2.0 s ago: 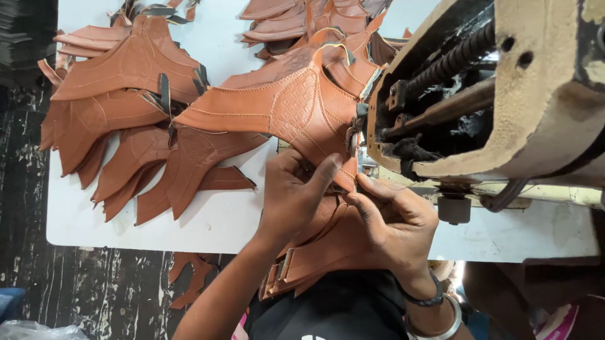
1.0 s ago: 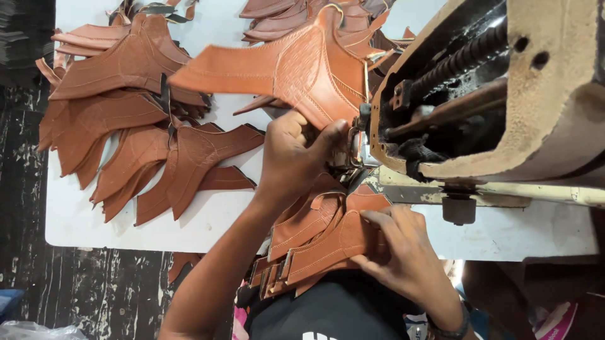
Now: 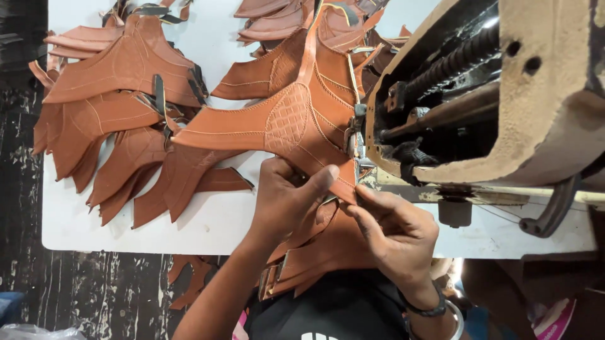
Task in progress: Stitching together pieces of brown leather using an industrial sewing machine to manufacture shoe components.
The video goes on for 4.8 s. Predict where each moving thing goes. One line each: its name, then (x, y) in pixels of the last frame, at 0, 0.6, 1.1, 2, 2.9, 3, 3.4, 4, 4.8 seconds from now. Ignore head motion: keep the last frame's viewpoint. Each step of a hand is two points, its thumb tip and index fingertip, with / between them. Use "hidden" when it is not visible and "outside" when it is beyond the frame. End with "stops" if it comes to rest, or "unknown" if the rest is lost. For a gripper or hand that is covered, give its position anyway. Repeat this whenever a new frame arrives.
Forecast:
brown leather sandal upper: (290, 126) (293, 109) (295, 68) (230, 55) (230, 55) (230, 55) hidden hidden hidden
brown leather sandal upper: hidden (332, 244) (332, 244) (292, 170) (297, 91) (296, 82) (278, 60) (234, 9) (234, 9)
brown leather sandal upper: hidden hidden hidden hidden (317, 212) (317, 212) (322, 210) (290, 156) (296, 98)
left hand: (331, 172)/(333, 172) (336, 160)/(338, 164) (340, 122)/(338, 141) (354, 208)/(354, 196) (336, 139)/(338, 148) (337, 126)/(334, 139) (322, 111)/(303, 144) (354, 205)/(348, 174) (335, 147)/(338, 150)
right hand: (355, 210)/(362, 188) (359, 198)/(362, 182) (351, 232)/(360, 201) (366, 207)/(383, 177) (350, 184)/(358, 169) (354, 179)/(359, 159) (360, 211)/(372, 177) (368, 189)/(377, 178) (350, 191)/(358, 164)

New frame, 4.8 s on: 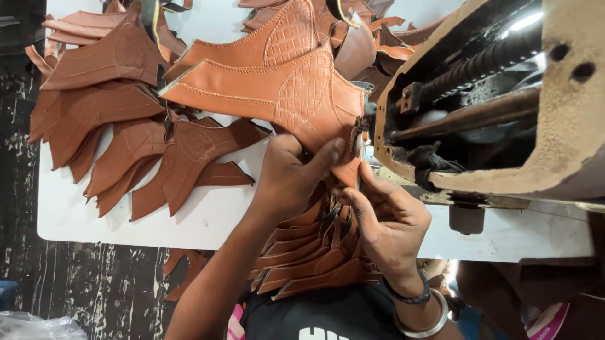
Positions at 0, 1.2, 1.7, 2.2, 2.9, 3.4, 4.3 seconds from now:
brown leather sandal upper: (302, 94) (283, 42) stops
stack of brown leather uppers: (317, 253) (335, 244) (332, 249) (317, 219) (322, 241) stops
brown leather sandal upper: hidden hidden hidden hidden (321, 222) (291, 171) (297, 100)
left hand: (340, 147)/(343, 149) (330, 275)/(305, 205) (303, 293)/(318, 264) (312, 209)/(298, 190) (339, 302)/(341, 280) (340, 213)/(339, 210) (338, 160)/(342, 150)
right hand: (353, 191)/(362, 164) (360, 272)/(381, 216) (349, 303)/(357, 286) (340, 249)/(357, 194) (375, 251)/(373, 226) (363, 240)/(372, 213) (351, 201)/(360, 183)

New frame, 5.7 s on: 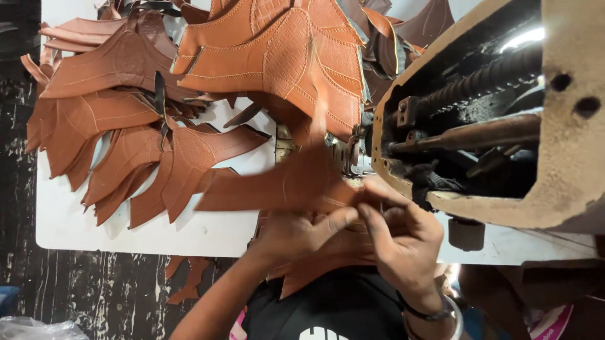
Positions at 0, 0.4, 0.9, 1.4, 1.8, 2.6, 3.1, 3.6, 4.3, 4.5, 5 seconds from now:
brown leather sandal upper: (302, 179) (294, 118) (298, 106) (301, 70) (299, 55) (299, 55) (299, 55) (299, 55) hidden hidden hidden
brown leather sandal upper: hidden (321, 237) (321, 237) (321, 237) (320, 237) (302, 173) (300, 112) (300, 101) (301, 63) (297, 58) (296, 58)
left hand: (362, 231)/(360, 190) (334, 171)/(336, 176) (337, 159)/(340, 159) (340, 127)/(340, 134) (327, 143)/(319, 160) (342, 215)/(338, 198) (331, 162)/(327, 173) (339, 162)/(336, 152) (341, 126)/(335, 122) (337, 116)/(327, 108) (290, 179)/(293, 165)
right hand: (366, 210)/(373, 186) (352, 211)/(363, 185) (353, 201)/(363, 177) (344, 258)/(357, 221) (345, 259)/(345, 239) (357, 213)/(372, 185) (353, 208)/(363, 188) (347, 200)/(359, 183) (353, 237)/(369, 208) (355, 237)/(368, 214) (355, 245)/(371, 231)

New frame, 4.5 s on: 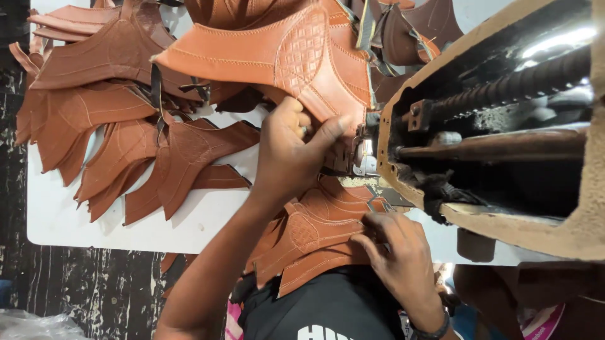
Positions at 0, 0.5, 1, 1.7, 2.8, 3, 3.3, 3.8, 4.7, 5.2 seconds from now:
brown leather sandal upper: (304, 231) (305, 238) (288, 170) (301, 107) (297, 56) (306, 59) (306, 59) (306, 59) (306, 59) hidden
brown leather sandal upper: hidden hidden hidden hidden (295, 235) (295, 235) (303, 226) (323, 259) (300, 106) (300, 95)
left hand: (341, 115)/(331, 106) (290, 178)/(293, 164) (370, 251)/(358, 196) (341, 156)/(345, 146) (338, 110)/(343, 110) (320, 142)/(317, 150) (290, 173)/(292, 159) (293, 176)/(293, 157) (345, 160)/(347, 157) (343, 143)/(349, 152)
right hand: (356, 238)/(369, 215) (355, 245)/(372, 231) (369, 208)/(368, 198) (354, 204)/(367, 173) (348, 240)/(358, 227) (345, 245)/(352, 220) (369, 243)/(369, 234) (391, 242)/(401, 237) (356, 207)/(367, 183) (347, 225)/(361, 199)

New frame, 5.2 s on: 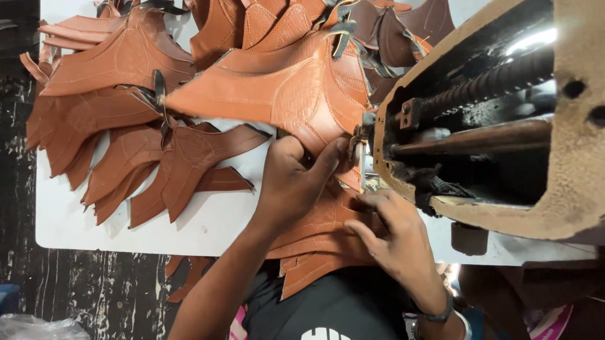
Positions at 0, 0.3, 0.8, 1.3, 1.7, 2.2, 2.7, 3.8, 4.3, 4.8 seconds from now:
brown leather sandal upper: (298, 96) (300, 76) (300, 70) (300, 70) (300, 70) (300, 70) hidden hidden hidden hidden
brown leather sandal upper: (321, 217) (321, 217) (317, 229) (308, 206) (300, 118) (298, 109) (301, 83) (298, 60) stops
brown leather sandal upper: hidden hidden hidden hidden (323, 220) (323, 220) (323, 220) (316, 280) (293, 117) (296, 112)
left hand: (341, 143)/(348, 152) (345, 125)/(349, 144) (326, 142)/(312, 156) (339, 224)/(310, 185) (340, 169)/(339, 166) (342, 162)/(344, 146) (343, 133)/(346, 141) (291, 179)/(288, 168) (341, 177)/(342, 176) (346, 177)/(350, 178)
right hand: (348, 224)/(361, 198) (355, 233)/(367, 212) (367, 247)/(372, 236) (390, 218)/(397, 198) (356, 216)/(366, 190) (352, 210)/(360, 191) (354, 214)/(366, 191) (367, 247)/(373, 241) (352, 219)/(364, 193) (355, 211)/(363, 204)

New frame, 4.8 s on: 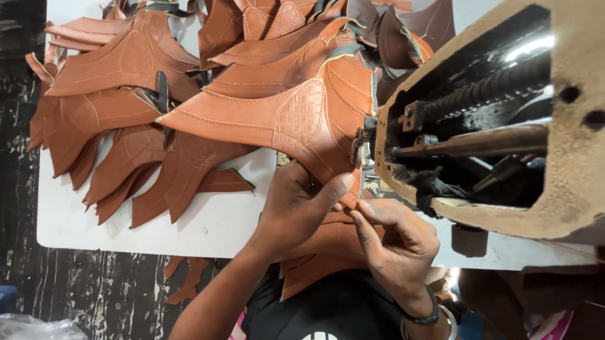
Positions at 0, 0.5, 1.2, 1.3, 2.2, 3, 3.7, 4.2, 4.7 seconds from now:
brown leather sandal upper: (299, 115) (302, 111) (308, 74) (308, 68) (297, 55) (297, 55) hidden hidden hidden
brown leather sandal upper: (326, 208) (326, 208) (326, 208) (326, 208) (294, 130) (303, 94) (299, 58) stops
brown leather sandal upper: hidden hidden hidden hidden (327, 231) (327, 231) (320, 258) (301, 182) (297, 119)
left hand: (348, 180)/(352, 181) (341, 170)/(351, 157) (344, 133)/(350, 146) (347, 131)/(346, 149) (337, 180)/(336, 179) (341, 150)/(344, 149) (323, 153)/(316, 162) (351, 219)/(353, 197) (328, 169)/(320, 163)
right hand: (356, 214)/(364, 208) (355, 211)/(362, 205) (352, 222)/(366, 198) (353, 223)/(370, 203) (356, 219)/(366, 191) (362, 206)/(366, 183) (346, 262)/(354, 254) (357, 211)/(364, 185) (350, 212)/(364, 189)

